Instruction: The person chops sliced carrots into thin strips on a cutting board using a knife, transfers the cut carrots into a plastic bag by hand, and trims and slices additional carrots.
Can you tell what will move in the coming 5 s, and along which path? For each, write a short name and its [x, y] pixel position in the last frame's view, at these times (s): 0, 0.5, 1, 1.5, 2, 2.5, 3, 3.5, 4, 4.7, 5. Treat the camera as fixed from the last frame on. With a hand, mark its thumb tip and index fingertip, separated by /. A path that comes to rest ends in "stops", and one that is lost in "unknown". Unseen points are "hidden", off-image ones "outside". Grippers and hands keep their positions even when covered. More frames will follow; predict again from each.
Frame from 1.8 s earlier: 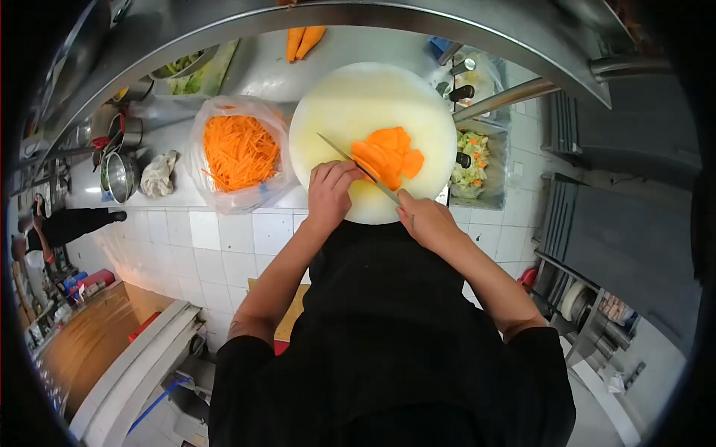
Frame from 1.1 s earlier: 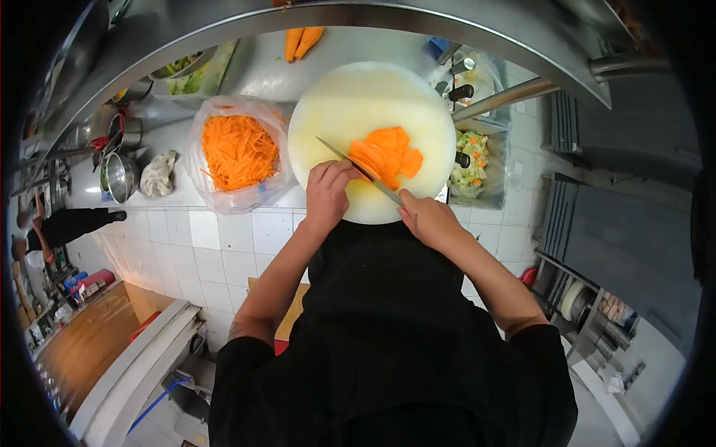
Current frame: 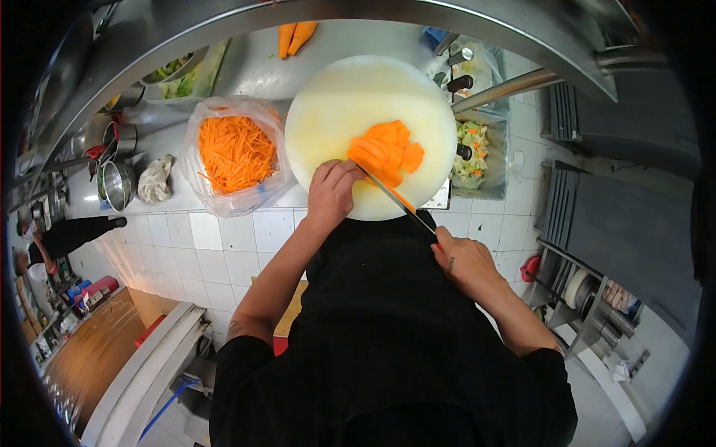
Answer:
red-handled chef's knife: [404, 208] [380, 182] [372, 177] [399, 202] [388, 192] [374, 183] [367, 178] [369, 181] [382, 193] [373, 188] [374, 190]
carrot chunk with stem end: [360, 174] [359, 174] [357, 173] [354, 171] [353, 171] [350, 170] [349, 170] [345, 169] [345, 168] [341, 164] [334, 160]
left hand: [347, 183]/[360, 174] [347, 181]/[358, 174] [344, 181]/[356, 174] [341, 184]/[354, 174] [340, 183]/[352, 175] [334, 182]/[349, 173] [335, 183]/[349, 174] [333, 181]/[345, 173] [332, 181]/[345, 173] [332, 179]/[343, 173] [324, 164]/[333, 143]
right hand: [435, 246]/[445, 244] [412, 219]/[419, 213] [401, 211]/[407, 204] [431, 238]/[441, 233] [421, 230]/[428, 222] [406, 216]/[411, 208] [399, 213]/[406, 207] [399, 213]/[406, 207] [412, 228]/[420, 222] [402, 219]/[408, 213] [402, 221]/[408, 214]

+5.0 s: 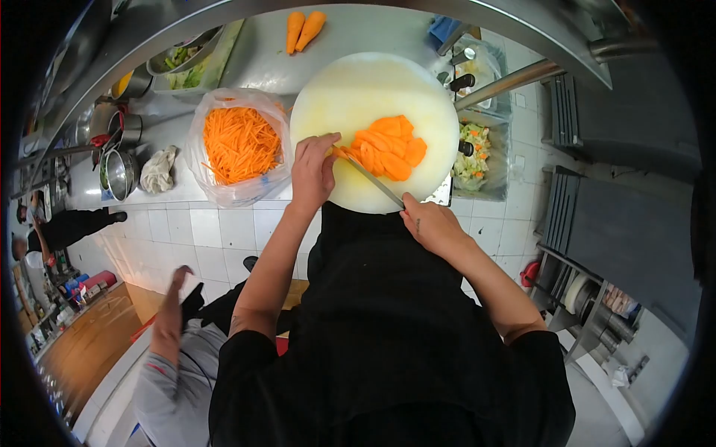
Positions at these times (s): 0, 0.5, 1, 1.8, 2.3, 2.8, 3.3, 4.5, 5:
red-handled chef's knife: [377, 183] [378, 185] [380, 187] [394, 183] [410, 171] [419, 174] [419, 172] [416, 169] [429, 112]
carrot chunk with stem end: [338, 151] [481, 135] hidden hidden hidden hidden hidden hidden hidden
thin carrot offcut: hidden hidden hidden [350, 157] [338, 146] [491, 138] hidden hidden hidden
left hand: [328, 155]/[338, 134] [411, 105]/[425, 71] [361, 152]/[362, 138] [298, 143]/[299, 137] [327, 151]/[325, 144] [356, 127]/[354, 115] [342, 158]/[340, 151] [373, 163]/[383, 157] [353, 159]/[356, 145]
right hand: [404, 214]/[410, 208] [404, 214]/[409, 207] [406, 216]/[409, 204] [424, 223]/[419, 201] [436, 221]/[435, 199] [443, 224]/[442, 203] [442, 219]/[442, 200] [447, 219]/[447, 197] [444, 163]/[449, 139]

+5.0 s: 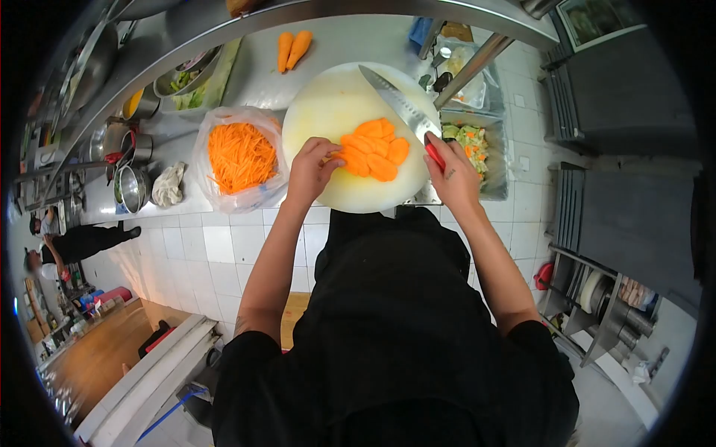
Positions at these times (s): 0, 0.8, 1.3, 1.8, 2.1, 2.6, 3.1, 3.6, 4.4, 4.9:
left hand: [340, 163]/[341, 149] [344, 168]/[349, 154] [352, 179]/[351, 162] [344, 173]/[340, 158] [354, 165]/[350, 128] [380, 172]/[377, 138] [371, 162]/[363, 141] [374, 158]/[360, 138] [378, 169]/[382, 140] [383, 173]/[377, 144]
right hand: [426, 158]/[429, 134] [402, 170]/[408, 165] [387, 174]/[397, 170] [365, 161]/[372, 158] [398, 164]/[402, 153] [387, 160]/[389, 149] [400, 125]/[398, 118] [376, 130]/[378, 117] [383, 160]/[387, 148] [390, 166]/[389, 161]

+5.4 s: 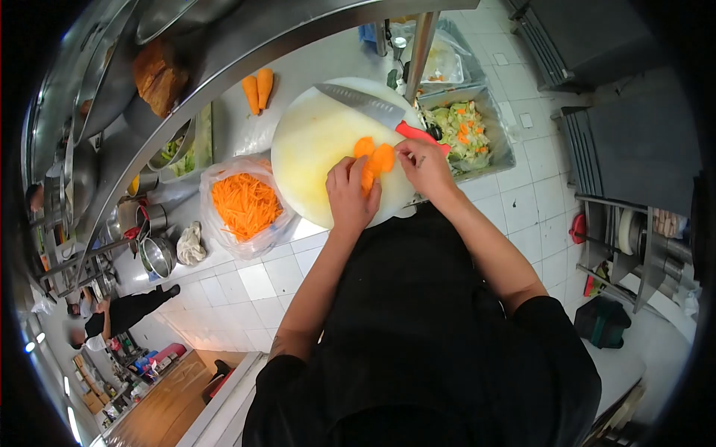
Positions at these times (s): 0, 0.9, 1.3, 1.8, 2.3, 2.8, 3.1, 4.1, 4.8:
left hand: [376, 181]/[366, 158] [377, 178]/[367, 165] [375, 180]/[367, 162] [377, 180]/[360, 156] [369, 179]/[355, 159] [367, 177]/[351, 155] [368, 175]/[356, 155] [361, 175]/[351, 158] [362, 172]/[353, 154]
right hand: [402, 158]/[398, 149] [391, 160]/[383, 146] [395, 153]/[393, 139] [374, 163]/[378, 157] [366, 143]/[362, 131] [369, 149]/[370, 141] [366, 163]/[366, 159] [390, 149]/[389, 147] [369, 152]/[367, 150]

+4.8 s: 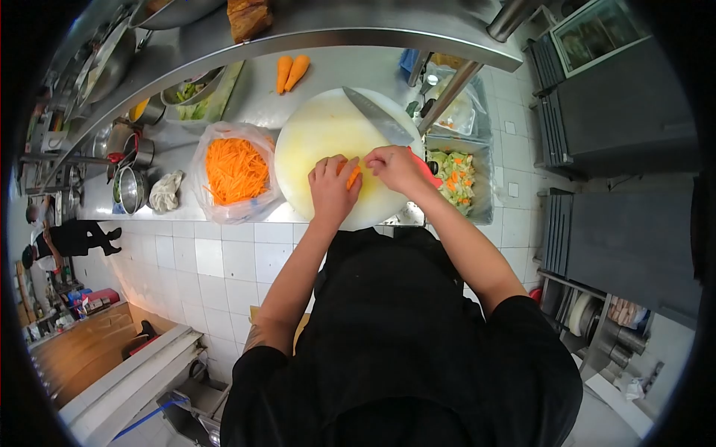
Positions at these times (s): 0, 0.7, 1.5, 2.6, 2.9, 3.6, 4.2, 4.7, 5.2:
red-handled chef's knife: [392, 131] [391, 131] [377, 177] [370, 177] [370, 179] [366, 180] [363, 180] stops
left hand: [358, 178]/[356, 159] [358, 186]/[351, 157] [343, 189]/[352, 175] [344, 188]/[354, 175] [343, 190]/[351, 178] stops
right hand: [370, 164]/[369, 161] [409, 171]/[410, 148] [404, 201]/[409, 195] [401, 203]/[403, 199] [395, 204]/[401, 201] [393, 207]/[396, 202] [390, 210]/[395, 204] [386, 207]/[389, 204] [379, 207]/[387, 201]

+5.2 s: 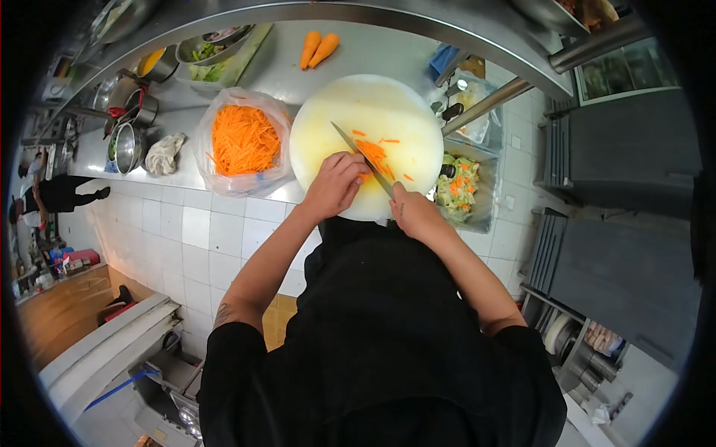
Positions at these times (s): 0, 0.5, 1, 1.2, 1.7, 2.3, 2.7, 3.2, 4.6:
red-handled chef's knife: [376, 172] [378, 171] [375, 169] [378, 174] [375, 174] [369, 169] [372, 176] [368, 173] [361, 172]
left hand: [359, 182]/[367, 171] [356, 179]/[362, 165] [352, 180]/[363, 167] [351, 180]/[363, 167] [353, 179]/[362, 167] [346, 179]/[355, 171] [345, 181]/[356, 172] [348, 182]/[355, 173] [338, 183]/[346, 176]
right hand: [392, 202]/[400, 197] [399, 202]/[405, 197] [402, 204]/[404, 200] [407, 209]/[410, 204] [399, 206]/[404, 202] [389, 200]/[394, 196] [393, 203]/[397, 198] [386, 202]/[393, 197] [382, 201]/[388, 196]

